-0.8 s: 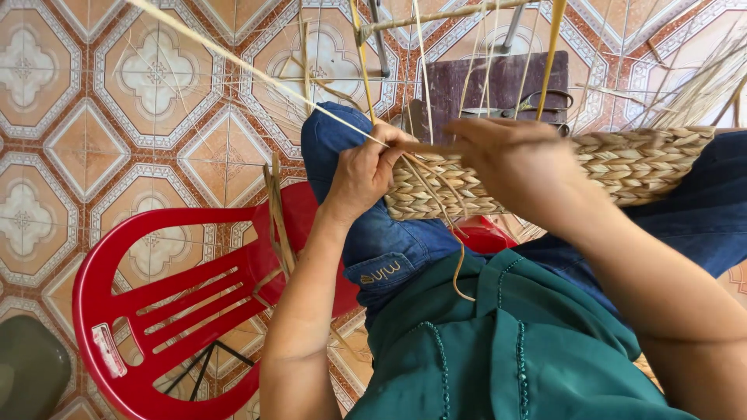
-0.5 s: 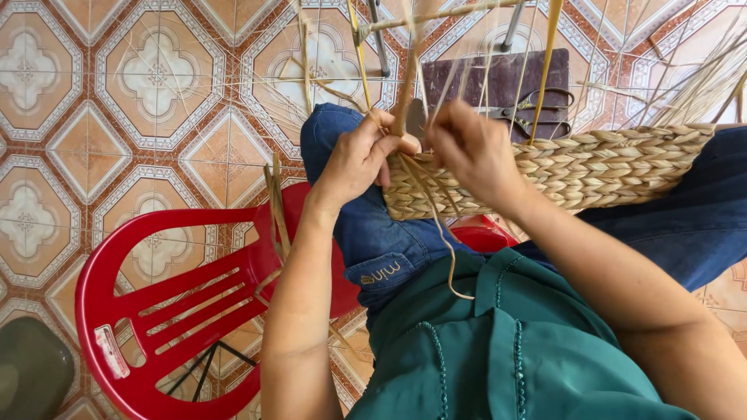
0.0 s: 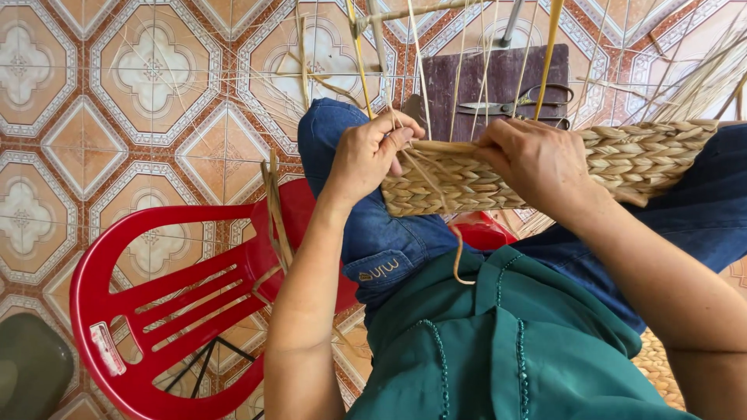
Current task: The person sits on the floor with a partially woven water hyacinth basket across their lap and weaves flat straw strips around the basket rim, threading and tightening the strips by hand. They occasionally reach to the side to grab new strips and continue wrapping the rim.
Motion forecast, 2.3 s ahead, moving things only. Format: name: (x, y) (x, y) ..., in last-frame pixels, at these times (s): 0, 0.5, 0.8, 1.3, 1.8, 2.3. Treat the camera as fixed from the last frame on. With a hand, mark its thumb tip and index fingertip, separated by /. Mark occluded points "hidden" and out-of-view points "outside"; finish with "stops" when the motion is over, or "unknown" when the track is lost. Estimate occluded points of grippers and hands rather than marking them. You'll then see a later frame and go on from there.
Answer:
woven water hyacinth basket: (560, 167) (550, 168) (556, 170) (557, 167) (563, 166) (523, 164)
flat straw strip: (446, 148) (453, 152) (442, 148) (449, 94) (452, 145) (438, 152)
thin straw strand: (451, 222) (431, 174) (446, 168) (470, 159) hidden hidden
left hand: (413, 134)/(418, 132) (409, 132)/(396, 114) (428, 155)/(431, 147) (418, 141)/(416, 134) (431, 143)/(435, 132) (288, 148)/(285, 130)
right hand: (473, 154)/(487, 141) (434, 190)/(443, 164) (445, 141)/(443, 130) (438, 132)/(444, 114) (451, 153)/(467, 131) (462, 149)/(470, 143)

